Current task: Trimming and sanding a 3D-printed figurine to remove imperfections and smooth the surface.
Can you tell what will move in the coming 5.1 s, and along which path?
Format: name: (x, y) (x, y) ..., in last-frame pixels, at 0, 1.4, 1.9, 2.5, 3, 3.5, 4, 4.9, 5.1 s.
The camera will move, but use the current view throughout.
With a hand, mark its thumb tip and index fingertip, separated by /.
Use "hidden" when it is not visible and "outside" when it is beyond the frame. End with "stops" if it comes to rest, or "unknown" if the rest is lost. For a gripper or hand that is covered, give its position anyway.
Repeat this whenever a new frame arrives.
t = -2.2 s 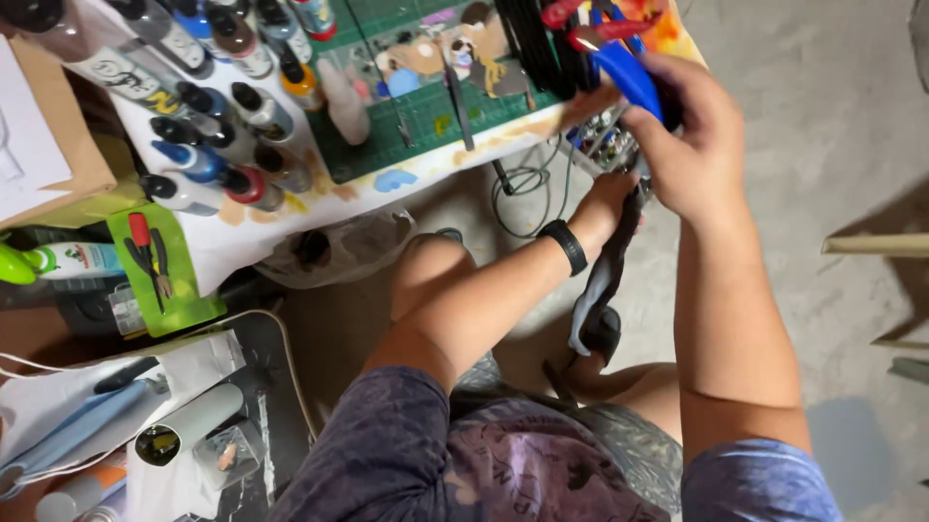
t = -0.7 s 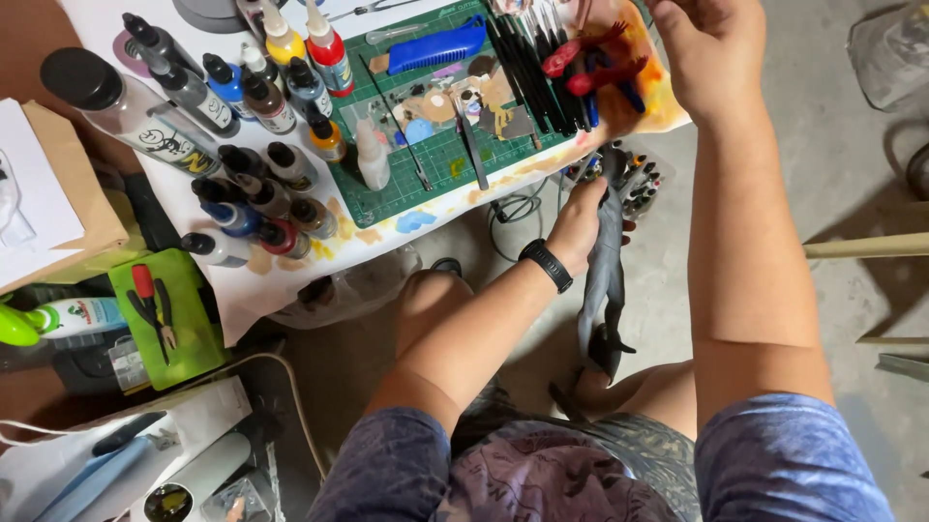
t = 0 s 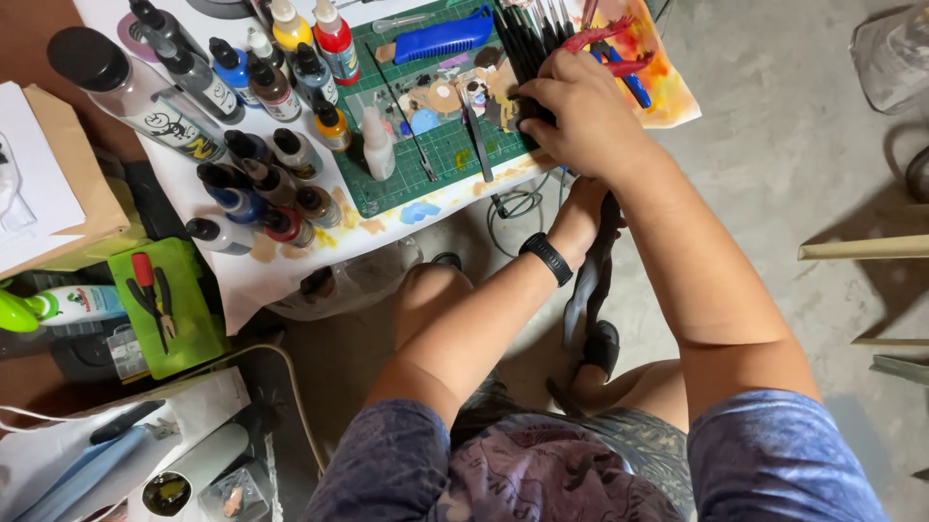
gray 3D-printed figurine: (595, 268) (629, 257) (705, 284) (719, 297) (685, 287) (687, 283) (707, 291) (703, 308) (701, 308)
small gray and yellow sandpaper piece: (512, 110) (755, 231) (781, 259) (798, 281) (809, 283) (799, 287) (781, 277) (789, 289) (787, 285)
left hand: (610, 180)/(611, 192) (667, 230)/(656, 196) (729, 297)/(747, 247) (749, 302)/(762, 265) (726, 278)/(716, 239) (730, 261)/(704, 239) (729, 305)/(743, 257) (719, 329)/(746, 272) (724, 322)/(741, 274)
right hand: (523, 125)/(519, 87) (737, 232)/(748, 224) (762, 260)/(773, 258) (759, 281)/(776, 277) (807, 287)/(780, 278) (761, 287)/(780, 283) (754, 281)/(783, 278) (767, 280)/(768, 279) (765, 281)/(768, 281)

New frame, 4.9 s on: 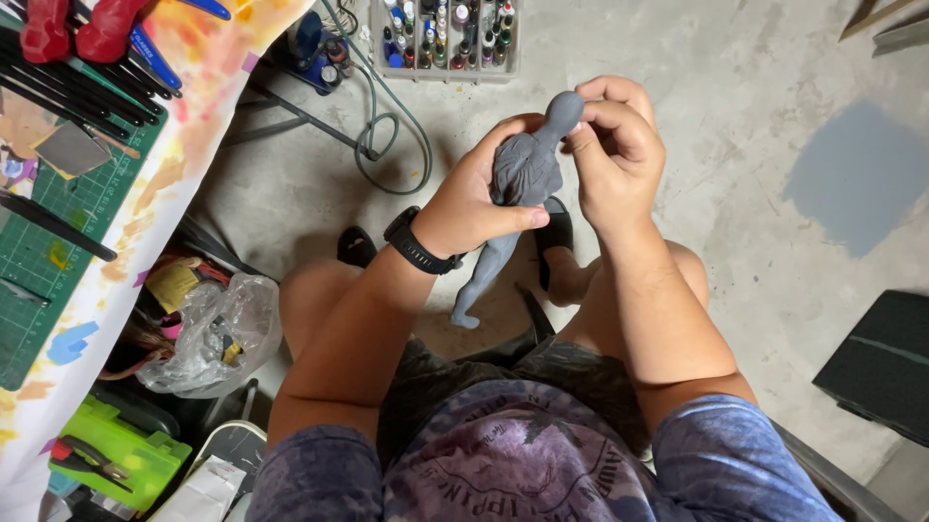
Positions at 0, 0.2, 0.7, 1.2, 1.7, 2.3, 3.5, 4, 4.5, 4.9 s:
gray 3D-printed figurine: (517, 200) (513, 203) (515, 201) (517, 181) (512, 184) (501, 184) (506, 188) stops
small gray and yellow sandpaper piece: (570, 135) (561, 133) (600, 122) (602, 128) (558, 147) (547, 142) (534, 152) (536, 154) (541, 151) (537, 157)
left hand: (547, 214)/(544, 122) (542, 206)/(542, 127) (543, 198)/(539, 126) (530, 173)/(506, 110) (499, 130)/(505, 116) (503, 135)/(501, 105) (501, 131)/(501, 105) (503, 136)/(496, 102) stops
right hand: (571, 118)/(569, 118) (565, 124)/(568, 121) (587, 118)/(591, 117) (594, 128)/(597, 123) (556, 144)/(557, 139) (554, 138)/(564, 137) (523, 160)/(533, 142) (526, 156)/(541, 148) (528, 153)/(542, 145) (531, 149)/(545, 149)

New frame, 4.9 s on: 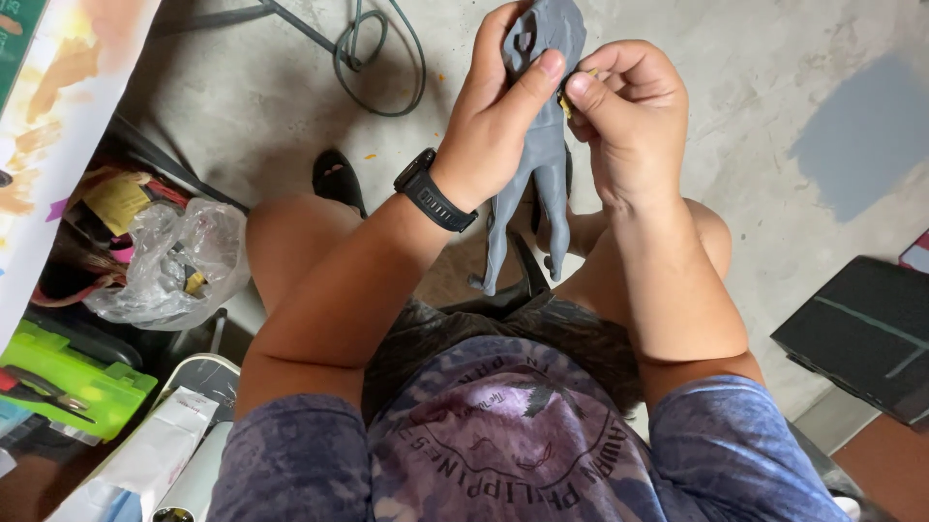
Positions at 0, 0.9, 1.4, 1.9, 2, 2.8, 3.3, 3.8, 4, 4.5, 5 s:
small gray and yellow sandpaper piece: (576, 87) (581, 93) (580, 94) (583, 92) (578, 96) (581, 94) (585, 89) (576, 88) (601, 88) (600, 98) (588, 102)
left hand: (549, 58)/(539, 0) (555, 65)/(546, 12) (552, 65)/(547, 20) (555, 68)/(548, 25) (554, 67)/(545, 22) (554, 66)/(545, 30) (555, 68)/(547, 32) (545, 58)/(538, 23) (530, 28)/(539, 28) (544, 38)/(565, 40) (553, 56)/(562, 34)
right hand: (572, 76)/(589, 77) (571, 86)/(590, 88) (569, 86)/(586, 88) (570, 87)/(586, 90) (563, 93)/(581, 96) (564, 92)/(582, 94) (568, 90)/(586, 90) (561, 89)/(579, 92) (594, 76)/(612, 87) (594, 88)/(612, 92) (576, 94)/(595, 100)

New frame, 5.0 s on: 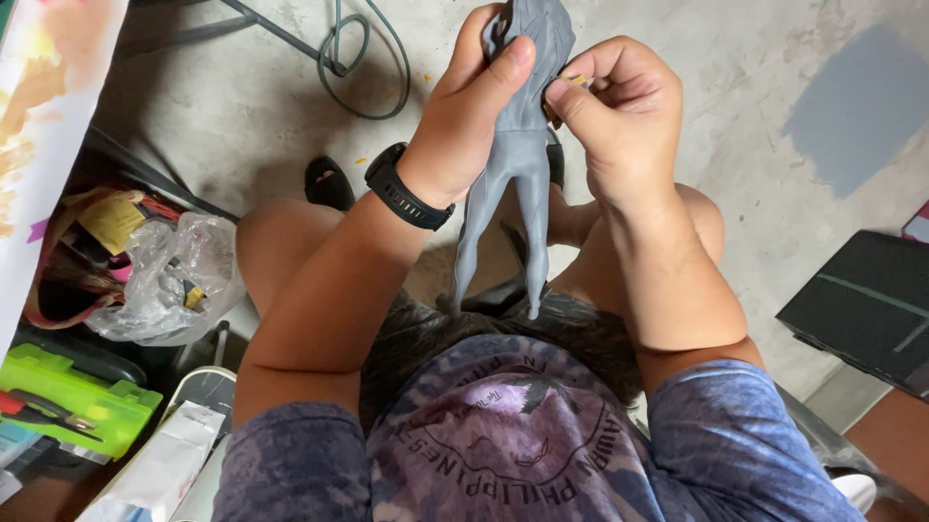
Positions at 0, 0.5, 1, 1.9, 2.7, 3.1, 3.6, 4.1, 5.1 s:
gray 3D-printed figurine: (520, 133) (520, 127) (515, 133) (524, 139) (507, 136) (518, 141) (513, 147) (512, 155) (512, 144)
small gray and yellow sandpaper piece: (565, 90) (571, 69) (561, 86) (574, 100) (607, 98) (578, 120) (554, 109) (545, 118) (549, 110)
left hand: (524, 45)/(533, 23) (529, 49)/outside (524, 46)/(518, 5) (540, 69)/(535, 4) (505, 65)/(534, 0) (534, 68)/(541, 10) (530, 52)/(532, 47) (533, 60)/(529, 55) (528, 54)/(524, 53)
right hand: (552, 83)/(571, 87) (554, 72)/(569, 77) (546, 74)/(562, 79) (548, 102)/(572, 101) (595, 101)/(611, 92) (558, 115)/(568, 115) (544, 103)/(548, 104) stops

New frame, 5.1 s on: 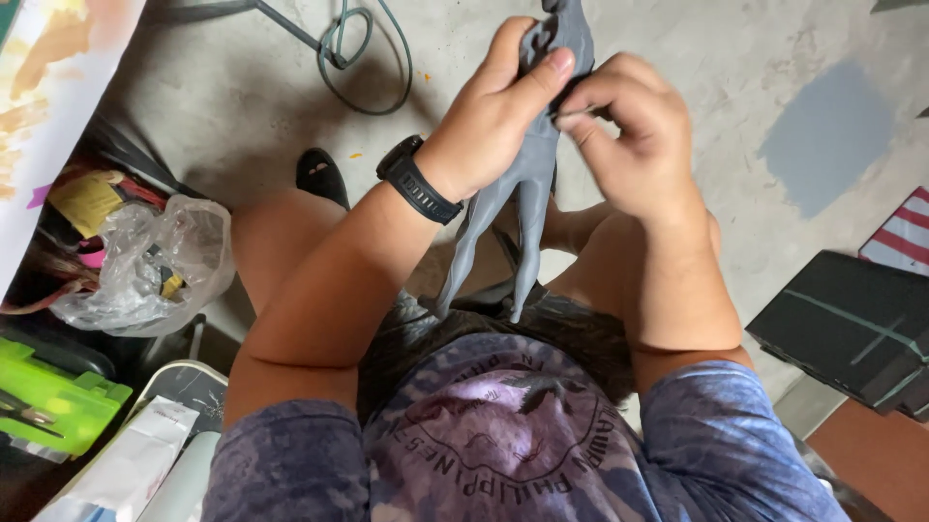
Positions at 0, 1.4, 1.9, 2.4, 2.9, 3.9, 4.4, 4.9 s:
small gray and yellow sandpaper piece: (575, 115) (597, 104) (611, 104) (601, 96) (659, 69) (614, 99) (600, 97) (605, 100)
left hand: (562, 59)/(554, 59) (571, 71)/(563, 32) (576, 82)/(561, 27) (574, 80)/(558, 27) (553, 53)/(564, 32) (555, 60)/(565, 45) stops
right hand: (565, 104)/(569, 109) (586, 96)/(592, 111) (590, 90)/(600, 114) (582, 90)/(598, 120) (671, 59)/(669, 66) (587, 93)/(601, 109) (582, 92)/(601, 111) (589, 83)/(602, 104)

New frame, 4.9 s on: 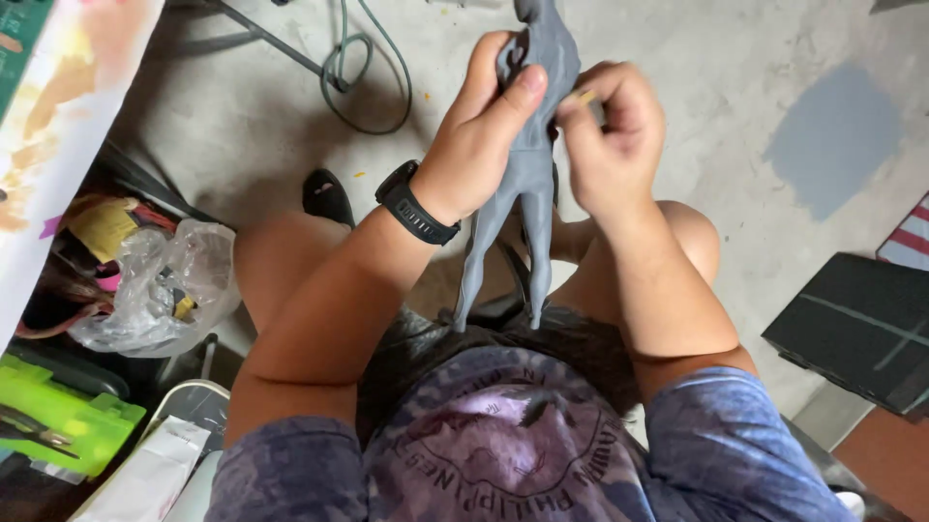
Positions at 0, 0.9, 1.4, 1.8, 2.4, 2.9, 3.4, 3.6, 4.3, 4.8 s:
small gray and yellow sandpaper piece: (585, 101) (595, 99) (583, 101) (570, 109) (570, 107) (569, 93) (565, 99) (562, 101) (564, 104) (651, 61)
left hand: (531, 65)/(536, 47) (509, 45)/(546, 44) (524, 56)/(531, 64) (523, 58)/(524, 69) (523, 63)/(529, 30) (531, 71)/(530, 26) (524, 69)/(524, 28) (524, 71)/(524, 31) (524, 69)/(527, 30) (529, 72)/(536, 31)
right hand: (568, 86)/(582, 105) (581, 95)/(595, 109) (562, 92)/(580, 107) (551, 103)/(571, 117) (549, 101)/(566, 113) (543, 90)/(569, 110) (546, 89)/(568, 106) (545, 93)/(567, 107) (547, 93)/(571, 106) (641, 58)/(650, 64)

